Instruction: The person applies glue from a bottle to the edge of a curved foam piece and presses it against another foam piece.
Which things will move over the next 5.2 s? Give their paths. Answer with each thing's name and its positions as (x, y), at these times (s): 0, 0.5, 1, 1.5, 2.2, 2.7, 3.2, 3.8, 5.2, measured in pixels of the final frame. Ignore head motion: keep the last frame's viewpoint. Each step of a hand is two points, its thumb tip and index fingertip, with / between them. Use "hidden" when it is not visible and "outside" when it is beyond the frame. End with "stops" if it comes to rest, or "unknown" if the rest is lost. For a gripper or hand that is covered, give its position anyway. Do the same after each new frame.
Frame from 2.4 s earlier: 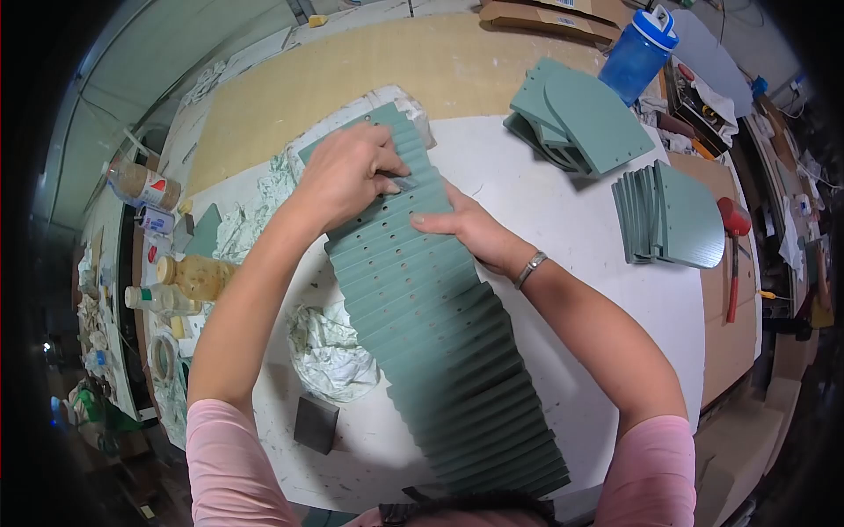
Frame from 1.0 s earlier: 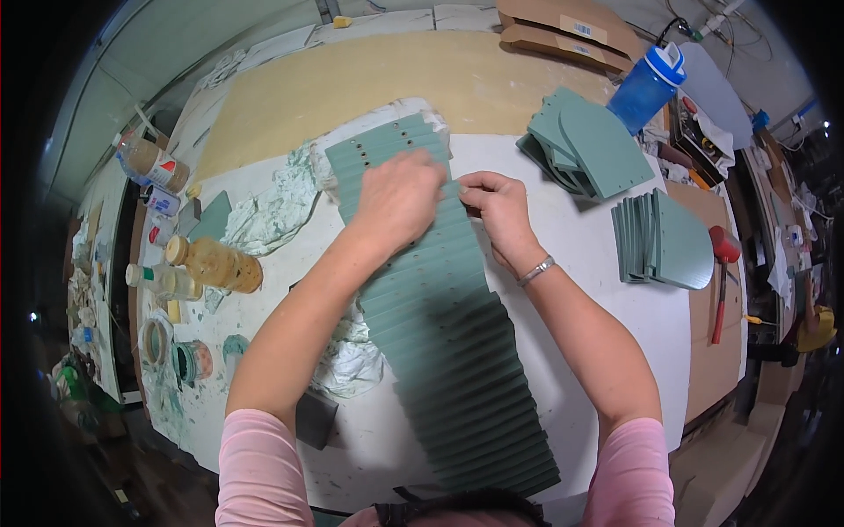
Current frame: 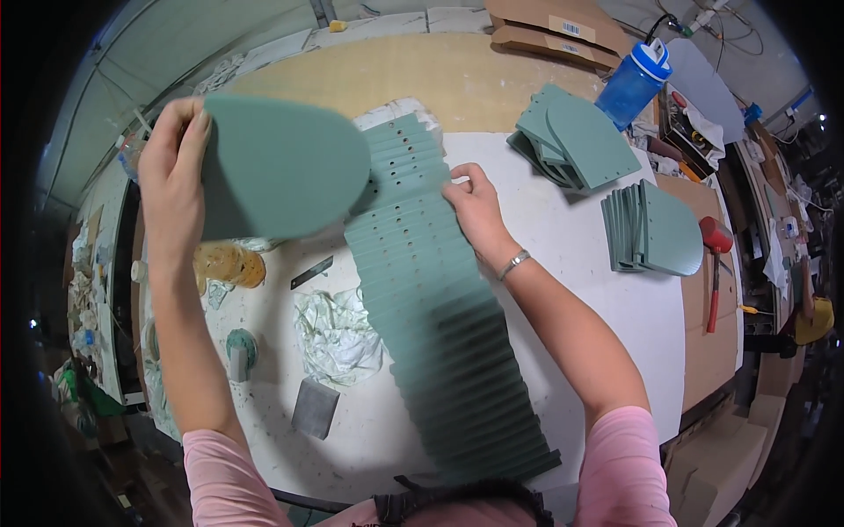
green arch-shaped foam piece: (280, 169) (325, 453) (329, 518) outside outside outside (342, 525) (356, 469) (367, 481)
left hand: (205, 115)/(215, 119) (302, 447)/(288, 436) (298, 525)/(288, 520) outside/(307, 521) outside outside outside (362, 498)/(335, 473) (378, 475)/(371, 467)
right hand: (443, 191)/(448, 179) (344, 455)/(350, 433) (346, 514)/(363, 501) (365, 525)/(381, 514) outside/(376, 526) outside/(378, 525) (364, 517)/(364, 496) (365, 478)/(364, 454) (361, 493)/(353, 486)

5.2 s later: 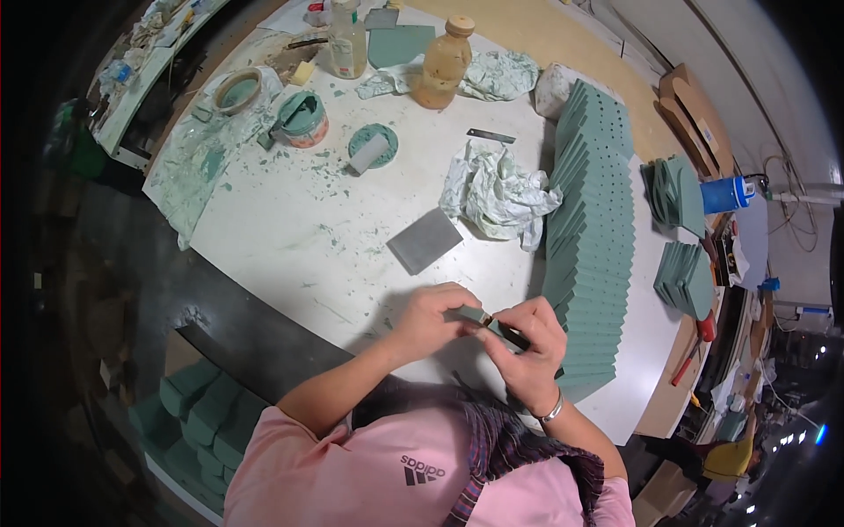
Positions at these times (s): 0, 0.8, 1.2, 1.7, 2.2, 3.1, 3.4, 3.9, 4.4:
green arch-shaped foam piece: (480, 324) (472, 321) (471, 311) (471, 320) (490, 308) (493, 309) (472, 303) (468, 288) (451, 288)
left hand: (470, 329)/(476, 315) (464, 327)/(463, 310) (454, 317)/(456, 301) (462, 321)/(465, 305) (458, 300)/(460, 289) (453, 303)/(461, 291) (464, 305)/(469, 292) (458, 300)/(465, 277) (288, 41)/(288, 40)
right hand: (487, 330)/(498, 314) (484, 330)/(494, 313) (487, 320)/(496, 301) (486, 330)/(495, 315) (601, 331)/(609, 320) (532, 363)/(555, 336) (488, 325)/(488, 303) (487, 303)/(494, 291) (464, 302)/(473, 294)

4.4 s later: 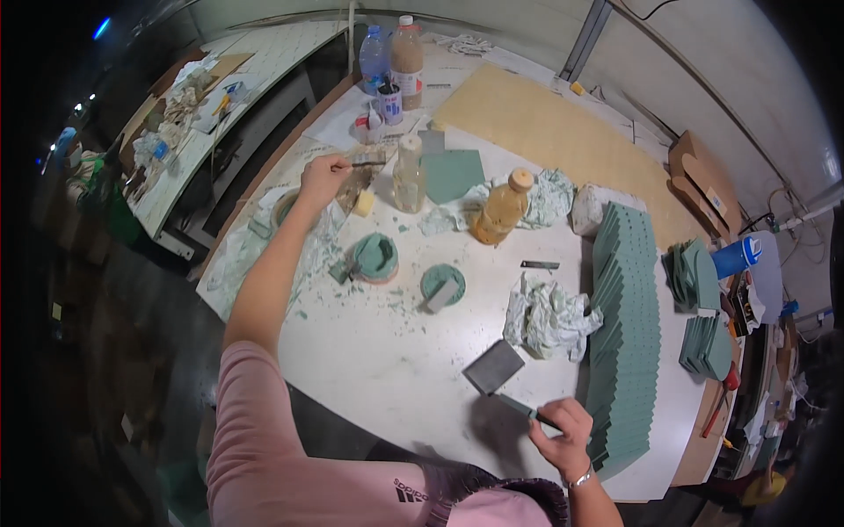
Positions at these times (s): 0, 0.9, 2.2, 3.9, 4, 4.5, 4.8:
green arch-shaped foam piece: (525, 411) (518, 391) (527, 428) (529, 418) stops
small white glue bottle: hidden hidden (491, 425) (524, 438) stops
left hand: (350, 171)/(349, 168) (375, 125)/(371, 123) (485, 432)/(486, 419) (512, 440)/(514, 429) (510, 442)/(514, 430) (510, 449)/(511, 436) (507, 446)/(508, 435)
right hand: (535, 420)/(543, 414) (531, 408)/(541, 397) (531, 438)/(535, 428) (549, 431)/(555, 418) stops

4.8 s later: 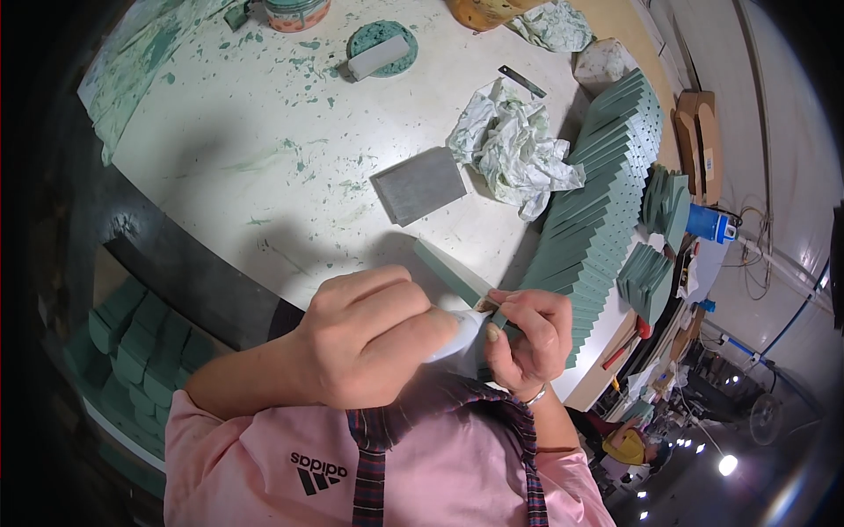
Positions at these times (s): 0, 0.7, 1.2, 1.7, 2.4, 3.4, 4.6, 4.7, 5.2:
green arch-shaped foam piece: (464, 283) (476, 282) (490, 265) (477, 273) (465, 273) (465, 274) (441, 233) (442, 227) (437, 192)
small white glue bottle: (458, 332) (459, 302) (455, 269) (457, 295) (459, 316) (454, 317) (363, 183) (361, 129) hidden
left hand: (429, 332)/(440, 314) (446, 305)/(454, 285) (455, 278)/(460, 260) (452, 301)/(458, 284) (445, 322)/(460, 310) (436, 324)/(454, 315) (361, 213)/(367, 164) (360, 168)/(378, 101) unknown
right hand: (486, 319)/(507, 305) (503, 314)/(518, 294) (514, 286)/(519, 263) (508, 301)/(513, 280) (505, 311)/(509, 289) (505, 311)/(509, 290) (494, 267)/(499, 251) (493, 238)/(497, 223) (476, 160)/(466, 142)

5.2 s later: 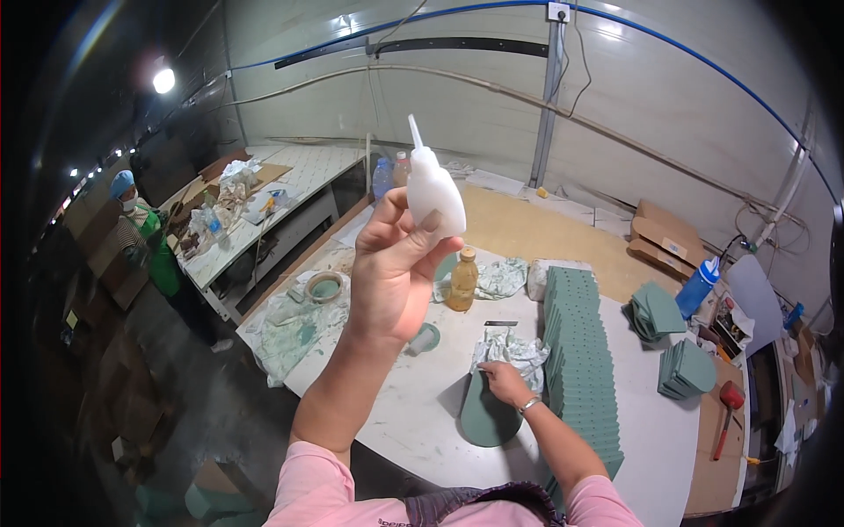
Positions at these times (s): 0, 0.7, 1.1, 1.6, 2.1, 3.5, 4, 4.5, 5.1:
small white glue bottle: (434, 198) (518, 275) (535, 393) (439, 461) (389, 477) (468, 507) (462, 513) (416, 485) (389, 468)
thin metal blade: (500, 323) (500, 323) (500, 323) (500, 323) (500, 323) (507, 320) (508, 319) (412, 395) (345, 426)
left hand: (434, 218)/(427, 191) (523, 309)/(504, 278) (527, 410)/(518, 399) (454, 453)/(453, 444) (386, 423)/(385, 426) (501, 324)/(500, 325) (499, 325)/(499, 324) (404, 400)/(406, 400) (350, 436)/(353, 442)
right hand: (489, 373)/(482, 367) (504, 370)/(505, 370) (543, 427)/(550, 372) (464, 463)/(453, 449) (392, 477)/(389, 470) (468, 510)/(472, 502) (463, 517)/(467, 509) (418, 484)/(417, 478) (385, 476)/(389, 467)

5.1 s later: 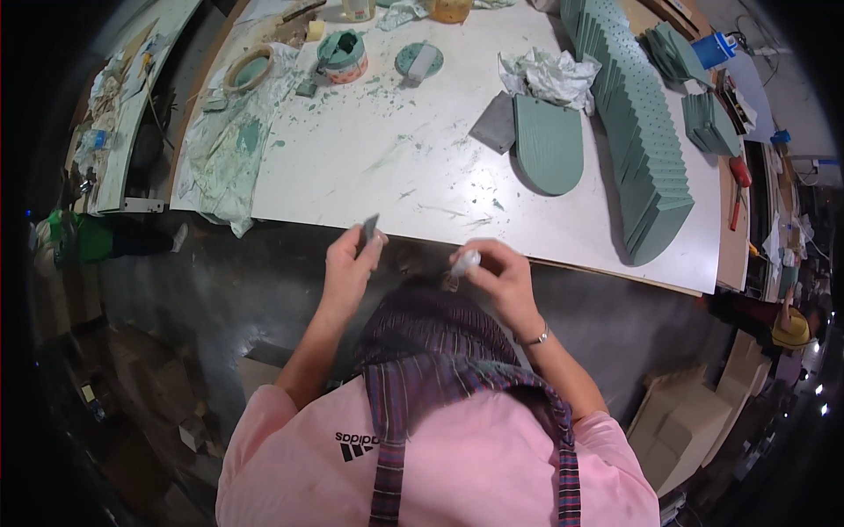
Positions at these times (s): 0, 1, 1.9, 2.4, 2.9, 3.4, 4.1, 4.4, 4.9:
small white glue bottle: (464, 265) (413, 270) (408, 269) stops
thin metal blade: (369, 231) (389, 247) (391, 243) (391, 245) (393, 243) (392, 243) (388, 243) (392, 243) (395, 243)
right hand: (465, 279)/(460, 263) (409, 247)/(398, 248) (406, 243)/(396, 244) stops

